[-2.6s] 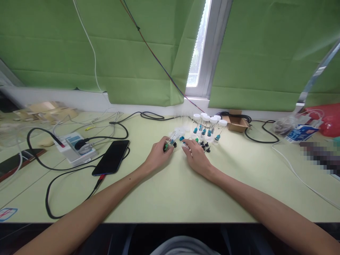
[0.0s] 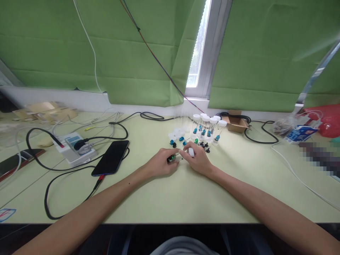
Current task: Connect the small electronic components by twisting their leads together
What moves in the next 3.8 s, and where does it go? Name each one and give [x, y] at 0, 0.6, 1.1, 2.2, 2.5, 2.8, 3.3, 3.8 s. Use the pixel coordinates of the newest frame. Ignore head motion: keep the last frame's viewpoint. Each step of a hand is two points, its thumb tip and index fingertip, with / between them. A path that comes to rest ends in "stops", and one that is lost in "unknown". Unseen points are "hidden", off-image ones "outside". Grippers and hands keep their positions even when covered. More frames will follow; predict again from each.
left hand: [177, 162]/[180, 160] [176, 164]/[183, 160] [175, 165]/[183, 161] [183, 158]/[184, 149] [184, 160]/[186, 153] stops
right hand: [181, 151]/[185, 153] [183, 151]/[188, 155] [184, 151]/[188, 155] [187, 144]/[189, 148] [186, 147]/[186, 148] [186, 147]/[191, 152] stops

